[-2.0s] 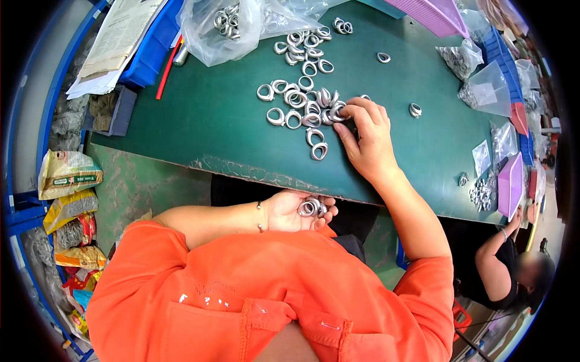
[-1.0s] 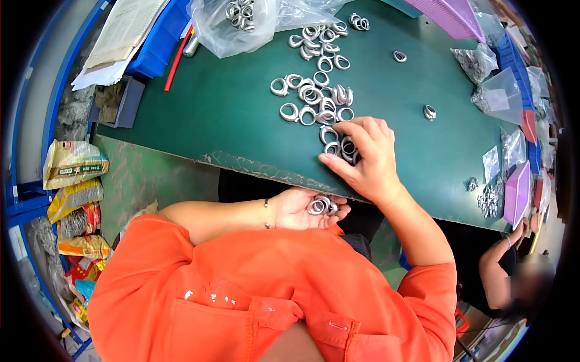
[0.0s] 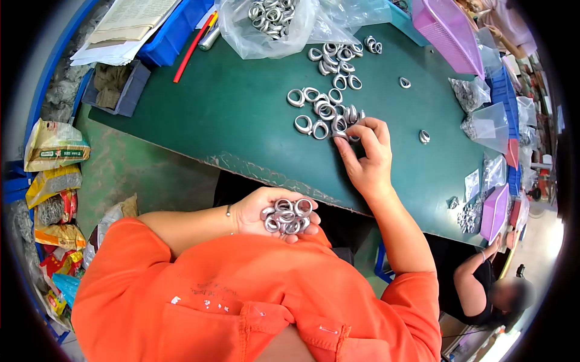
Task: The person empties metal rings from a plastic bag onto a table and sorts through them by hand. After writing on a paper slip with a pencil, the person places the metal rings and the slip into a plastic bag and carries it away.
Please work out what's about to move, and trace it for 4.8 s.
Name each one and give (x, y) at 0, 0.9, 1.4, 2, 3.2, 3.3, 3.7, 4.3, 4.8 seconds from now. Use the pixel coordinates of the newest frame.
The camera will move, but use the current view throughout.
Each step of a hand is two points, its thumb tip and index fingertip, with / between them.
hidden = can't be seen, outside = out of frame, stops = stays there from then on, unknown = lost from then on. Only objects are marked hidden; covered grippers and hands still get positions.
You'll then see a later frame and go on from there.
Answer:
bunch of metal rings: (326, 113) (325, 113) (321, 112) (320, 112) (314, 116) (316, 115) (328, 126) (316, 146) (335, 150)
left hand: (296, 193)/(313, 206) (241, 65)/(264, 59) (314, 191)/(333, 198) (320, 201)/(328, 216) (302, 129)/(304, 115) (300, 132)/(303, 119) (320, 159)/(322, 148) (301, 133)/(306, 113) (329, 125)/(337, 97)
right hand: (339, 141)/(348, 131) (344, 147)/(354, 129) (353, 134)/(352, 117) (363, 135)/(358, 121) (346, 146)/(337, 128) (330, 148)/(323, 125) (341, 144)/(338, 132) (323, 138)/(316, 118) (348, 108)/(348, 99)

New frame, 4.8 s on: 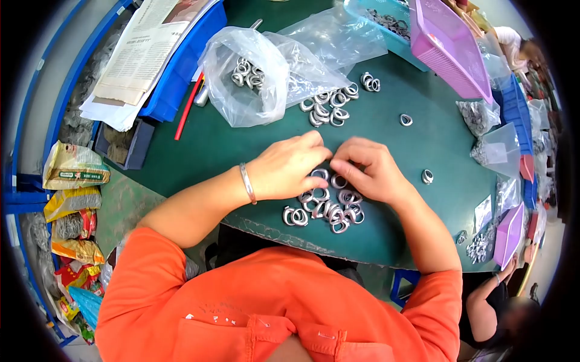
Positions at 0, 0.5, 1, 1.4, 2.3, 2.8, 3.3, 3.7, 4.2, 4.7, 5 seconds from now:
clear plastic bag: (245, 76) (241, 60) (250, 66) stops
bunch of metal rings: (326, 205) (324, 202) (324, 202) (322, 201) (333, 194) stops
left hand: (320, 181)/(327, 152) (295, 93)/(306, 58) (299, 117)/(306, 103) (304, 158)/(318, 130) (358, 130)/(379, 99) (347, 127)/(354, 118) (327, 126)/(332, 115) (327, 132)/(333, 118) (332, 118)/(337, 106) (325, 162)/(339, 154) (323, 148)/(349, 144)
right hand: (338, 163)/(338, 154) (341, 133)/(338, 114) (335, 138)/(340, 123) (318, 166)/(315, 147) (400, 129)/(397, 121) (375, 142)/(377, 134) (360, 150)/(360, 142) (372, 122)/(375, 115) (354, 121)/(356, 111) (366, 158)/(365, 150) (388, 116)/(389, 100)

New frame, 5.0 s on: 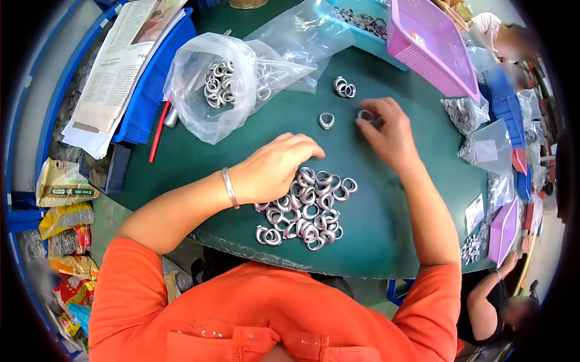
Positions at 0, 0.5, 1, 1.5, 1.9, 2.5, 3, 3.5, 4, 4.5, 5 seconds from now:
red pencil: (159, 132) (159, 132) (159, 132) (159, 132) (159, 132) (159, 132) (159, 132) (159, 132) (142, 140) (177, 44) (202, 49)
left hand: (292, 163)/(319, 158) (294, 168)/(317, 166) (296, 170)/(314, 169) (293, 173)/(312, 170) unknown
right hand: (363, 123)/(363, 105) (355, 90)/(354, 82) (361, 32)/(357, 31) (346, 93)/(354, 85) (353, 94)/(351, 87) (428, 166)/(426, 159) (346, 110)/(342, 102) (178, 123)/(157, 126) (145, 153)/(142, 148) (180, 57)/(183, 51) (200, 58)/(200, 55)

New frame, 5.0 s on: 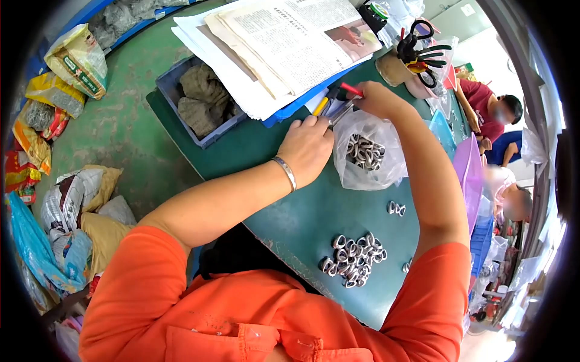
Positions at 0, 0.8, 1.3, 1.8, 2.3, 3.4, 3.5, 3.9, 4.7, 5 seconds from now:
red pencil: (354, 91) (339, 90) (336, 93) (375, 75) (440, 236) (415, 268) stops
white paper slip with writing: (316, 101) (316, 101) (316, 101) (369, 83) (421, 238) (405, 246) stops
left hand: (322, 143)/(326, 137) (321, 148)/(323, 146) (324, 148)/(324, 145) (323, 142)/(325, 136) (321, 137)/(332, 124) (383, 268)/(393, 248) stops
right hand: (354, 101)/(351, 95) (342, 105)/(346, 99) (345, 103)/(343, 99) (379, 79)/(377, 74) (429, 230)/(429, 226) (409, 245)/(407, 251) stops

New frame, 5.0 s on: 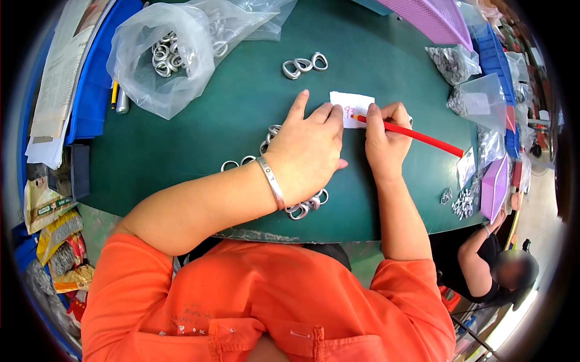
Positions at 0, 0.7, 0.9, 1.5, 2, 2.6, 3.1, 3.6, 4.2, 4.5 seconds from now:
red pencil: (410, 134) (88, 76) (115, 73) (106, 115) stops
bunch of metal rings: (292, 183) (292, 183) (292, 183) (292, 183) (284, 174) (287, 176) (273, 153) (286, 94) (298, 74) (292, 77)
left hand: (337, 161)/(337, 124) (86, 95)/(82, 77) (109, 85)/(107, 67) (295, 79)/(287, 67) (249, 143)/(263, 135) (276, 210)/(286, 134) (280, 177)/(265, 102) (237, 66)/(272, 55) (196, 69)/(228, 46) (211, 81)/(247, 63)
right hand: (371, 105)/(376, 119) (339, 55)/(324, 43) (322, 60)/(316, 49) (334, 68)/(330, 59) (342, 159)/(327, 154) (301, 215)/(303, 149) (260, 196)/(263, 124) (294, 103)/(297, 65) (338, 56)/(308, 34) (299, 57)/(307, 24)

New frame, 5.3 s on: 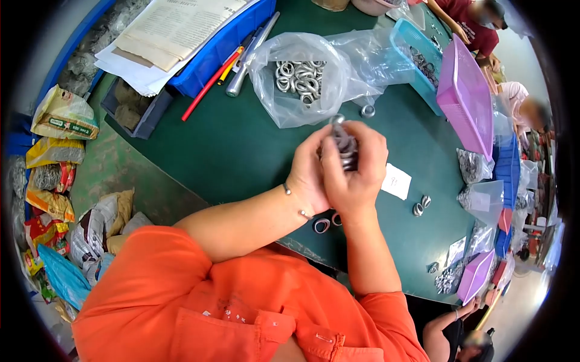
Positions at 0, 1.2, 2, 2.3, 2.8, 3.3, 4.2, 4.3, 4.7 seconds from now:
clear plastic bag: (297, 80) (297, 80) (290, 70) (308, 66) (326, 81) (309, 83) (371, 21) (387, 38) (360, 129)
white paper slip with writing: (395, 181) (395, 181) (395, 181) (396, 181) (398, 181) (396, 180) (503, 36) hidden hidden
bunch of metal rings: (343, 149) (288, 75) (284, 71) (298, 64) (318, 82) (298, 84) (350, 37) (354, 59) (334, 163)
left hand: (329, 122)/(345, 130) (251, 109)/(244, 100) (264, 91)/(247, 58) (288, 69)/(278, 46) (331, 111)/(334, 75) (286, 101)/(285, 68) outside outside (384, 19)/(382, 21)
right hand: (331, 143)/(345, 129) (313, 179)/(317, 172) (381, 85)/(384, 78) (403, 183)/(409, 166) (403, 188)/(407, 174) (403, 191)/(406, 180) (482, 40)/(474, 36) (509, 61)/(497, 49) (404, 134)/(386, 119)

